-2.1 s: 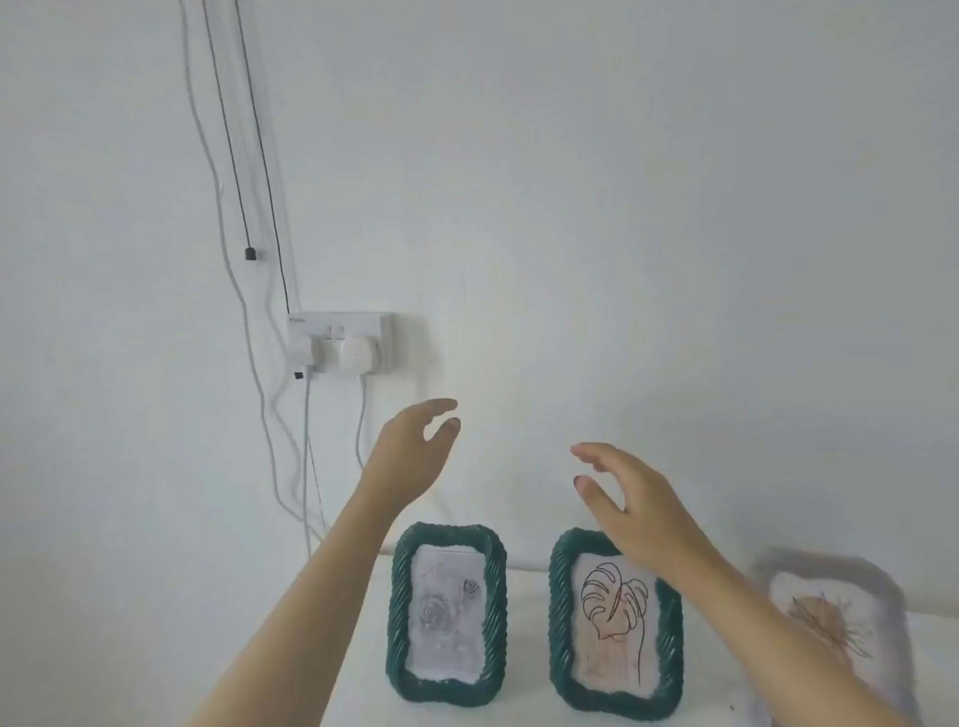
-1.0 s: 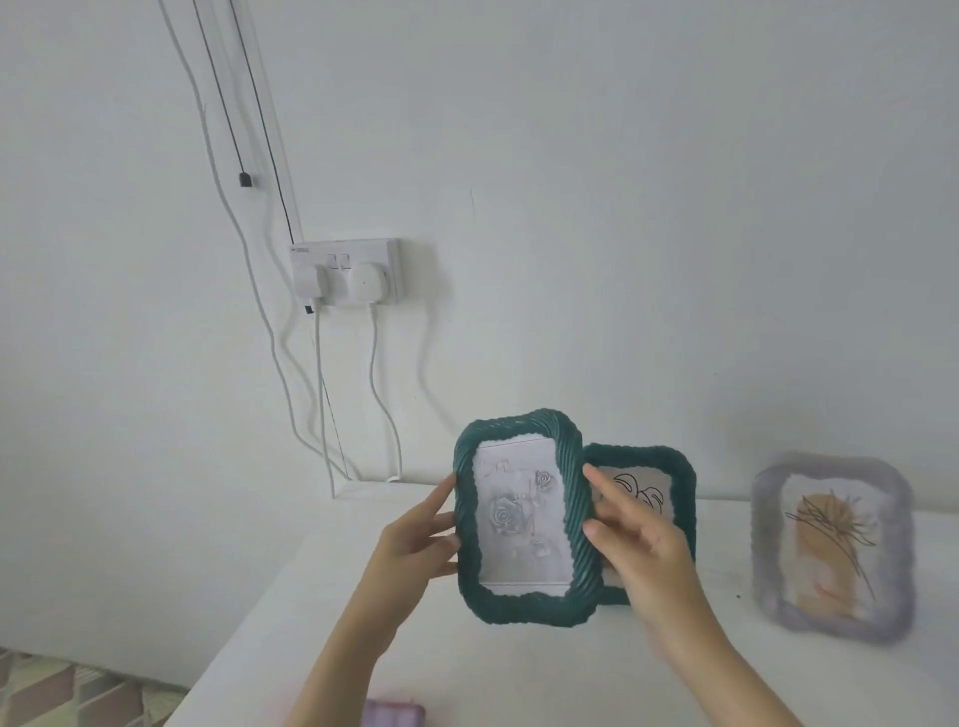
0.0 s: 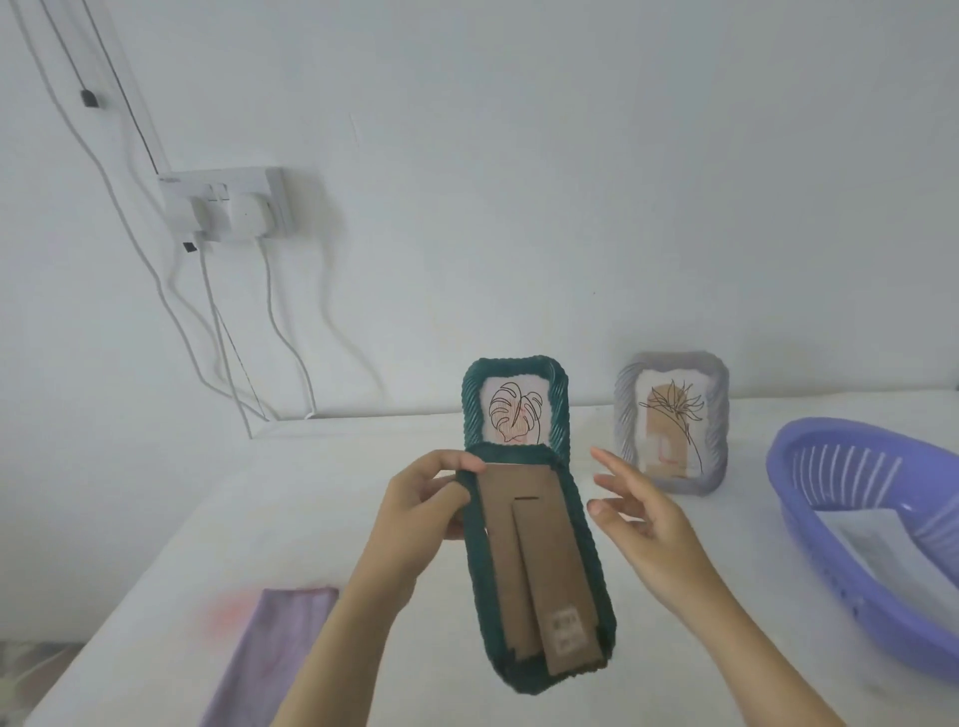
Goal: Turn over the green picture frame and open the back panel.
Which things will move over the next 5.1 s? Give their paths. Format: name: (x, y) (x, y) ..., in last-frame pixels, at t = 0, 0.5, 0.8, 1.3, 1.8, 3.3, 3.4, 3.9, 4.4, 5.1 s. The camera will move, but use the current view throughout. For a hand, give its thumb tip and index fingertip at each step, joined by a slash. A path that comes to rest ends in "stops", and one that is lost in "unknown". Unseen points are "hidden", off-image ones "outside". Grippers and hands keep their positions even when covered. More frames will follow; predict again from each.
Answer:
green picture frame: (535, 567) (563, 598) (576, 613) (580, 627) stops
brown cardboard back panel: (538, 565) (563, 598) (573, 611) (579, 624) stops
left hand: (452, 498)/(482, 480) (526, 558)/(509, 509) (540, 586)/(522, 523) (543, 596)/(515, 539) (543, 597)/(519, 536) outside/(541, 707) outside/(541, 705) outside/(546, 702) outside/(549, 717) (547, 710)/(554, 695)
right hand: (585, 501)/(583, 451) (611, 551)/(607, 512) (624, 566)/(615, 519) (615, 580)/(613, 533) (602, 591)/(600, 543) outside/(634, 685) outside/(636, 682) outside/(632, 696) (648, 723)/(636, 709) (658, 721)/(641, 689)

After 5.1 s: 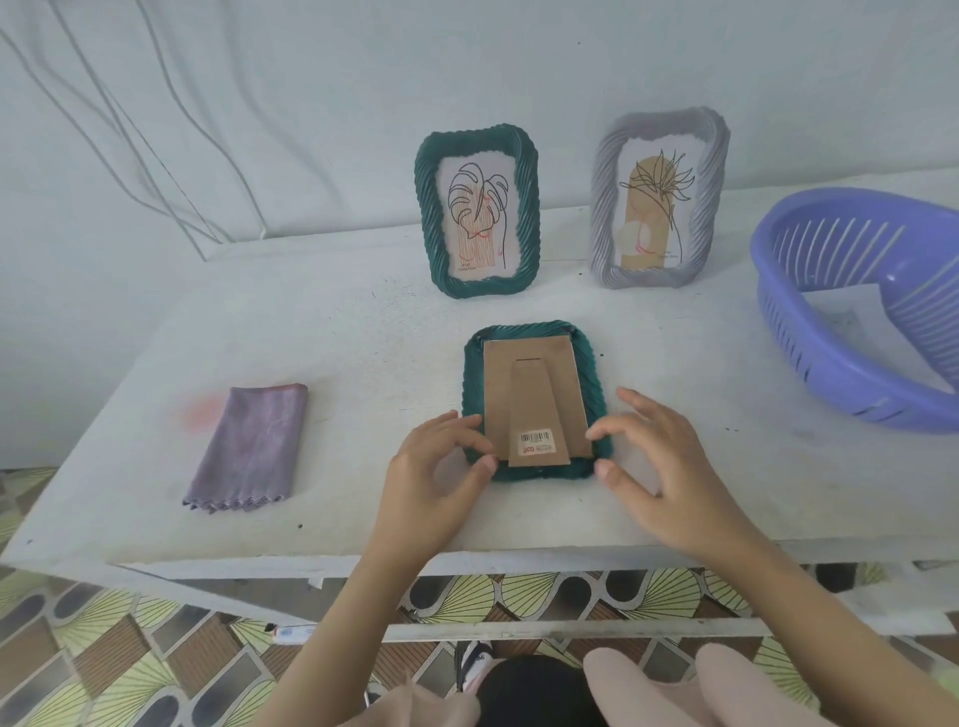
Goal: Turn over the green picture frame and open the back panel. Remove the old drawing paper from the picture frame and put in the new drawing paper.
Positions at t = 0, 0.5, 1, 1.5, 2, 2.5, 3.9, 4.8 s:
brown cardboard back panel: (536, 400) (535, 395) (535, 400) (533, 400) (532, 394) (523, 390) (393, 402) (393, 402)
old drawing paper with rose sketch: hidden hidden hidden hidden hidden (572, 377) (572, 377) (538, 396)
left hand: (494, 458)/(500, 446) (531, 452)/(476, 364) (532, 453)/(485, 361) (533, 458)/(510, 368) (533, 460)/(516, 376) (516, 450)/(516, 388) (486, 425)/(491, 378) (504, 432)/(499, 365)
right hand: (595, 461)/(583, 439) (560, 443)/(584, 365) (561, 444)/(581, 368) (551, 446)/(577, 359) (553, 447)/(574, 371) (551, 448)/(570, 371) (554, 412)/(565, 361) (566, 398)/(568, 362)

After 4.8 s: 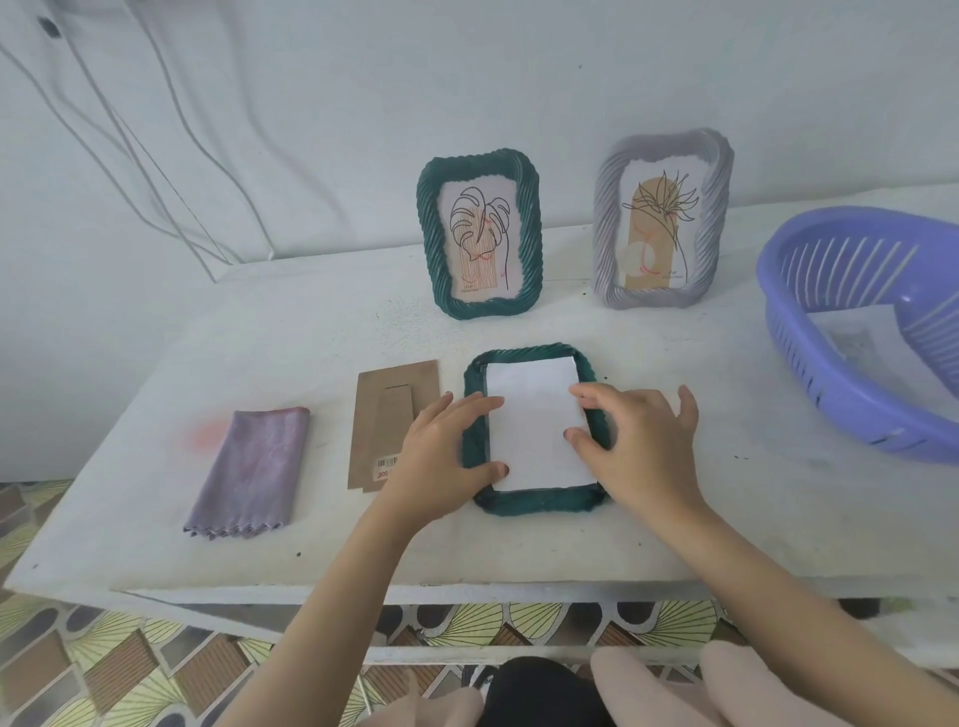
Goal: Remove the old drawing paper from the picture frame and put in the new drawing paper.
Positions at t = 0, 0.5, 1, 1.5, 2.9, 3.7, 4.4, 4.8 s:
old drawing paper with rose sketch: (539, 423) (541, 415) (581, 376) (681, 356) (770, 392) stops
new drawing paper with gray sketch: (878, 355) (878, 355) (878, 355) (878, 355) (878, 355) (892, 353) outside (727, 299)
left hand: (504, 459)/(500, 390) (504, 458)/(503, 389) (535, 408)/(544, 379) (639, 377)/(653, 345) (754, 343)/(765, 303) (831, 350)/(827, 308) (836, 301)/(868, 260) (679, 296)/(703, 270)
right hand: (569, 424)/(570, 388) (567, 415)/(559, 400) (619, 390)/(612, 367) (853, 393)/(814, 383) (847, 377)/(819, 367) (928, 397)/(947, 328) outside (724, 375)/(687, 365)

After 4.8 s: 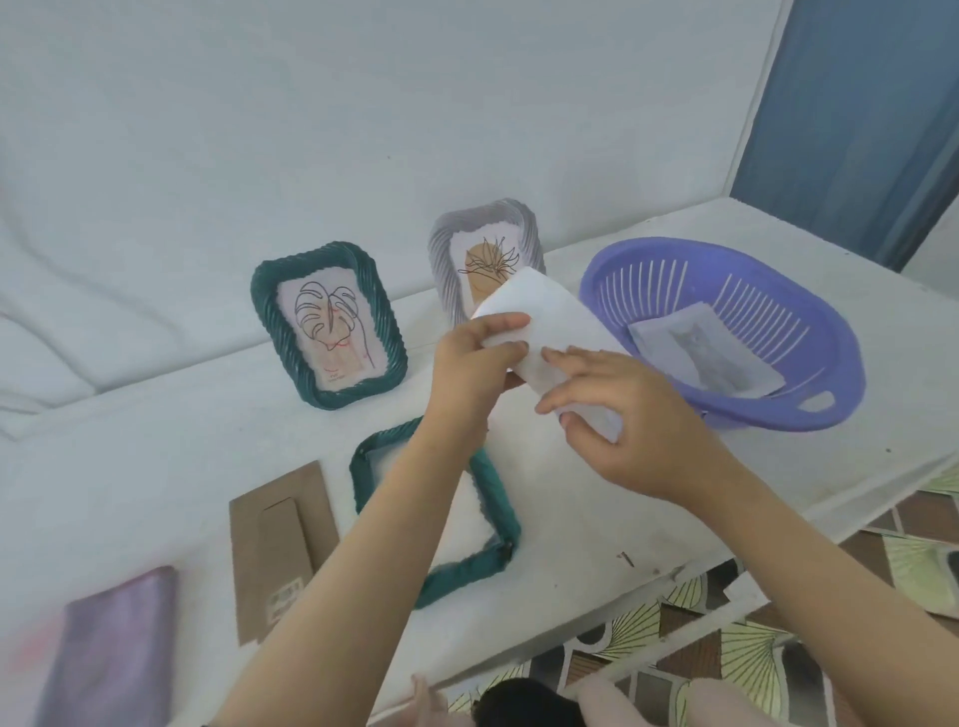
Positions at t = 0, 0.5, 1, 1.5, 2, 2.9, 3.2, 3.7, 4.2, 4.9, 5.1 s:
new drawing paper with gray sketch: (554, 345) (394, 464) (399, 500) (398, 505) (401, 499) (397, 503) (397, 503) (396, 509) (395, 506) (385, 504) (380, 505)
left hand: (519, 349)/(531, 323) (369, 454)/(368, 422) (375, 499)/(382, 462) (390, 513)/(378, 466) (401, 518)/(390, 472) (404, 530)/(379, 469) (406, 530)/(380, 469) (401, 535)/(368, 459) (403, 527)/(366, 458) (395, 546)/(386, 471) (381, 526)/(376, 469)
right hand: (570, 411)/(540, 410) (438, 467)/(424, 448) (454, 487)/(442, 454) (450, 489)/(445, 452) (472, 474)/(453, 454) (456, 482)/(442, 449) (455, 485)/(443, 450) (455, 477)/(449, 451) (465, 480)/(451, 450) (457, 497)/(447, 466) (456, 494)/(446, 465)

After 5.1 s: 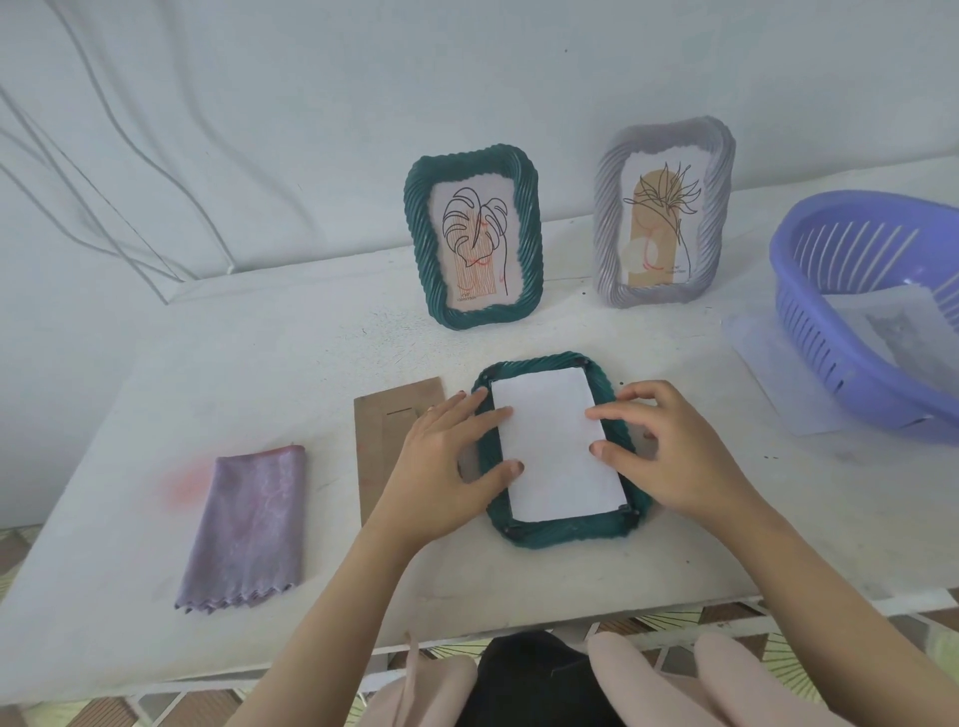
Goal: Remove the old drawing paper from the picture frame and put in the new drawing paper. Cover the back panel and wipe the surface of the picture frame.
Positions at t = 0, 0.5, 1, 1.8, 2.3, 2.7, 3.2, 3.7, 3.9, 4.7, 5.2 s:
brown cardboard back panel: (402, 448) (402, 448) (412, 455) (415, 460) (409, 445) (507, 420) (570, 433) (564, 445) (560, 445) stops
new drawing paper with gray sketch: (556, 444) (573, 468) (573, 468) (573, 468) (573, 468) (573, 468) (573, 468) (573, 468) hidden hidden hidden
left hand: (518, 460)/(512, 402) (412, 455)/(354, 410) (400, 455)/(378, 409) (433, 452)/(386, 408) (396, 434)/(386, 392) (480, 417)/(475, 368) (494, 435)/(505, 395) (524, 532)/(498, 403) (525, 531)/(499, 401) (536, 507)/(516, 416) (502, 410)/(481, 359)
right hand: (592, 445)/(584, 412) (592, 443)/(584, 411) (595, 446)/(586, 415) (601, 454)/(591, 422) (596, 448)/(588, 413) (594, 406)/(591, 364) (598, 422)/(596, 386) (590, 430)/(584, 392) (587, 430)/(580, 387) (582, 443)/(577, 405) (582, 396)/(583, 351)

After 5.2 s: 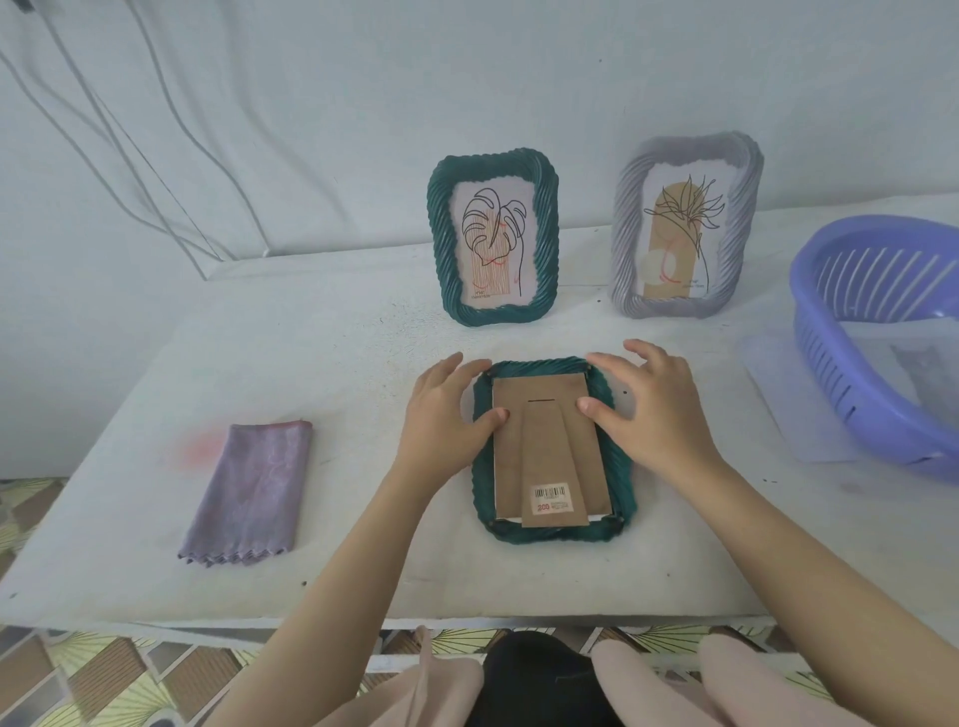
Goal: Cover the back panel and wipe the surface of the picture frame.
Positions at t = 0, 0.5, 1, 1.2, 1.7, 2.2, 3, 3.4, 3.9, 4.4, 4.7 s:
left hand: (501, 407)/(486, 355) (503, 406)/(499, 356) (504, 407)/(506, 370) (505, 407)/(509, 371) (527, 489)/(549, 448) (514, 519)/(553, 465) (523, 520)/(556, 464) (519, 512)/(556, 470) (517, 506)/(552, 475) (522, 515)/(553, 465) (522, 505)/(550, 463)
right hand: (581, 400)/(588, 357) (581, 396)/(578, 353) (580, 396)/(574, 366) (580, 396)/(573, 369) (581, 494)/(560, 434) (592, 521)/(554, 453) (596, 531)/(553, 455) (593, 521)/(549, 458) (598, 527)/(577, 479) (599, 518)/(558, 462) (599, 499)/(562, 453)

